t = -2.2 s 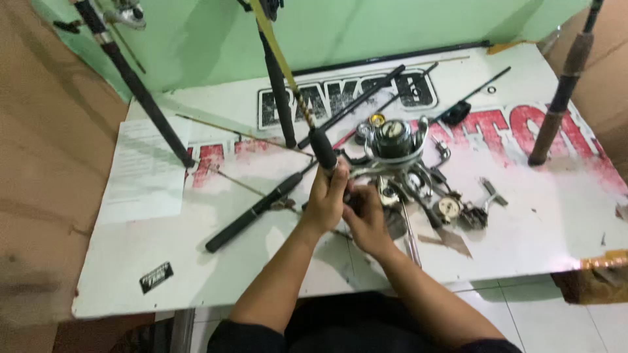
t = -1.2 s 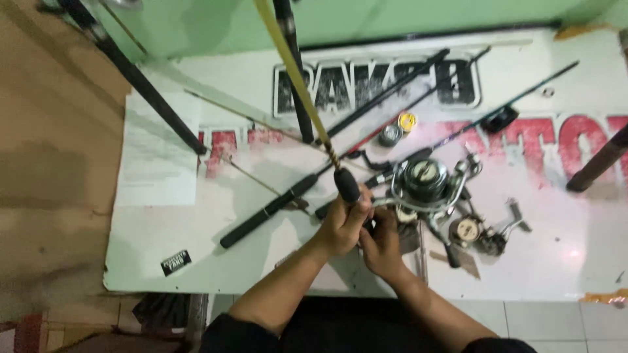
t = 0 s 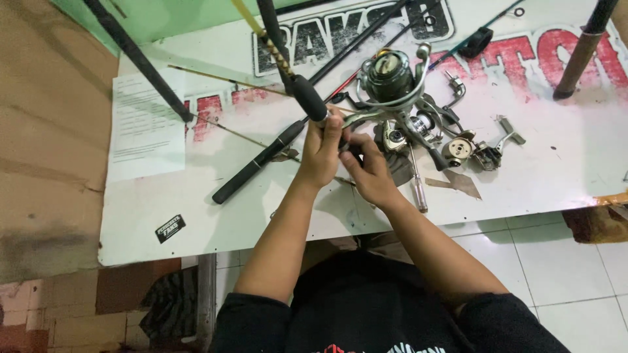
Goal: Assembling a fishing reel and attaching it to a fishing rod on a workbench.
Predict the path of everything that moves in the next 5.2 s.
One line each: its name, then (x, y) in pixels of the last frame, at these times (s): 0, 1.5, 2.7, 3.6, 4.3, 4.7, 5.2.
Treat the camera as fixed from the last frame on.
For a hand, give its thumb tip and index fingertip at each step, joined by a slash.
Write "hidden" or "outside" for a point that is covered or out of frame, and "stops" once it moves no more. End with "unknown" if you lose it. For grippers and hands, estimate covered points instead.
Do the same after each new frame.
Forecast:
left hand: (335, 115)/(343, 124) (338, 114)/(347, 122) (331, 113)/(343, 118) (326, 110)/(334, 115) (332, 110)/(337, 115) (350, 117)/(344, 113) (345, 114)/(338, 115)
right hand: (343, 154)/(342, 141) (349, 148)/(347, 142) (348, 145)/(346, 139) (330, 156)/(343, 129) (335, 152)/(341, 130) (338, 152)/(343, 131) (345, 147)/(338, 134)

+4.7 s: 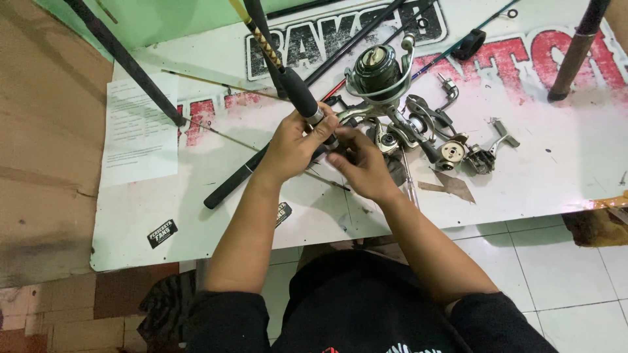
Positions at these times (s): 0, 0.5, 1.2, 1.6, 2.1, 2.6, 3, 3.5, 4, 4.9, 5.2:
yellow fishing rod with silver reel: (312, 113) (304, 116) (300, 128) (299, 134) (295, 128) (299, 126) (305, 123) (309, 118) stops
left hand: (337, 124)/(332, 120) (332, 121)/(326, 122) (326, 131)/(318, 128) (326, 139)/(316, 135) (316, 128)/(308, 126) (317, 125)/(312, 124) (325, 123)/(316, 121) (305, 95)/(309, 100) (302, 86)/(308, 96) stops
right hand: (329, 159)/(334, 138) (335, 154)/(329, 141) (333, 159)/(337, 144) (329, 158)/(334, 142) (337, 142)/(331, 136) (326, 155)/(331, 132) (332, 149)/(336, 135) stops

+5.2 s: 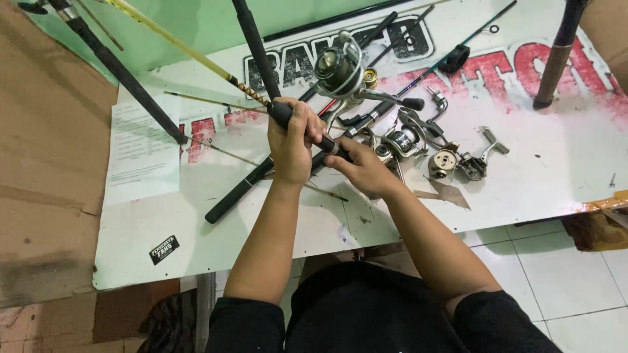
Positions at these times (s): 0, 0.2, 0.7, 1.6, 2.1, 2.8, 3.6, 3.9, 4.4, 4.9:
yellow fishing rod with silver reel: (306, 130) (305, 129) (306, 125) (290, 117) (283, 122) stops
left hand: (300, 103)/(301, 113) (298, 104)/(301, 111) (327, 122)/(323, 116) (304, 115)/(309, 120) (296, 117)/(304, 120) stops
right hand: (328, 161)/(329, 156) (328, 159)/(328, 158) (327, 154)/(327, 142) (364, 147)/(366, 138) (375, 137)/(375, 123) (360, 157)/(368, 138) (376, 154)/(370, 137) (373, 161)/(369, 141) (370, 163)/(368, 142) (371, 165)/(364, 144)

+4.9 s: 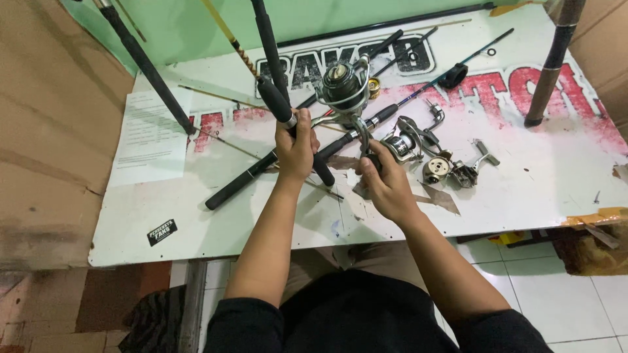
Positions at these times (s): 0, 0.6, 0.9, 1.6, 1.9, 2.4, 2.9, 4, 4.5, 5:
yellow fishing rod with silver reel: (287, 118) (285, 116) (287, 113) (291, 107) (286, 106) (291, 114) (290, 116) (274, 98) (287, 109) (298, 117)
left hand: (302, 113)/(307, 119) (298, 113)/(304, 116) (298, 112)/(303, 115) (302, 110)/(309, 120) (295, 109)/(304, 112) (305, 116)/(312, 127) (307, 117)/(311, 125) (281, 110)/(280, 115) (283, 118)/(289, 138) (293, 123)/(300, 143)
right hand: (366, 160)/(361, 142) (381, 144)/(371, 128) (366, 157)/(361, 137) (370, 156)/(368, 138) (359, 163)/(357, 140) (353, 120)/(363, 85) (367, 117)/(385, 84) (395, 168)/(401, 151) (389, 173)/(389, 161) (390, 172)/(389, 162)

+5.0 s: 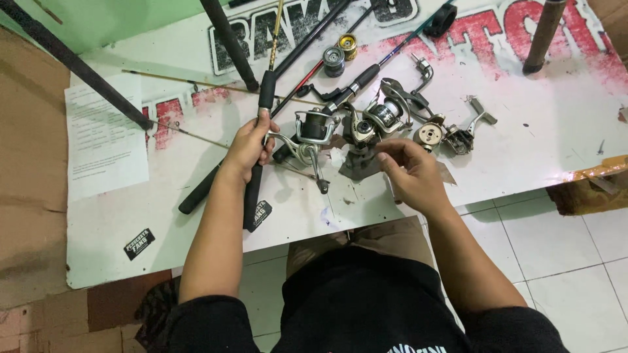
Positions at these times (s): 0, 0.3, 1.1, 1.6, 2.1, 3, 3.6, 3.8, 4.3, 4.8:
yellow fishing rod with silver reel: (265, 106) (269, 109) (284, 120) (282, 121) (283, 118) (266, 134) stops
blue fishing rod with gold and silver reel: (379, 118) (379, 118) (387, 122) (382, 123) (381, 124) (376, 110) (366, 93) (367, 96) (367, 94) (372, 96)
left hand: (263, 110)/(275, 131) (272, 115)/(276, 129) (290, 125)/(279, 126) (285, 150)/(278, 123) (281, 143)/(274, 125) (329, 129)/(325, 100) (347, 120)/(343, 97) (350, 124)/(347, 107) (353, 131)/(346, 107) (353, 145)/(346, 114)
right hand: (380, 157)/(378, 145) (392, 139)/(394, 125) (386, 122)/(406, 89) (405, 110)/(409, 103) (404, 105)/(408, 105) (410, 89)/(410, 92) (383, 88)/(402, 70) (386, 83)/(404, 75) (361, 102)/(392, 74) (351, 98)/(395, 85)

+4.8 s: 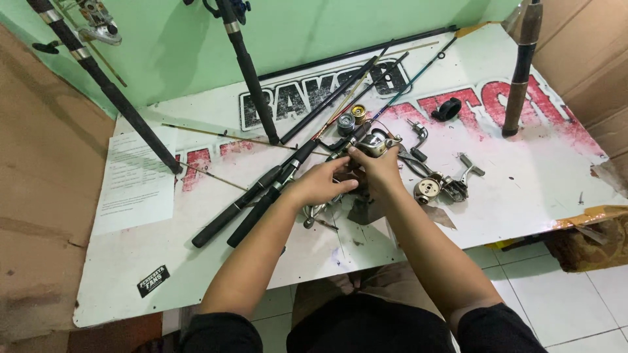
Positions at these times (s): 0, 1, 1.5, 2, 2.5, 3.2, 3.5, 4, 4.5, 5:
yellow fishing rod with silver reel: (296, 162) (296, 162) (298, 154) (293, 168) (282, 172) (285, 172) (285, 174) (286, 174) (291, 171) (297, 162)
blue fishing rod with gold and silver reel: (371, 145) (371, 142) (381, 129) (390, 137) (396, 158) (390, 165) stops
left hand: (354, 186)/(347, 162) (328, 221)/(320, 195) (295, 210)/(300, 211) (292, 209)/(293, 205) (262, 202)/(268, 196) (264, 199)/(269, 195) (292, 201)/(282, 195) (312, 212)/(305, 200) (314, 215)/(303, 207) (309, 211)/(294, 195)
right hand: (352, 149)/(388, 141) (354, 143)/(382, 130) (367, 131)/(391, 120) (384, 139)/(397, 132) (392, 161)/(406, 145) (387, 171)/(400, 146) (386, 172)/(400, 149) (382, 175)/(396, 148) (386, 171)/(401, 145) (382, 181)/(403, 145)

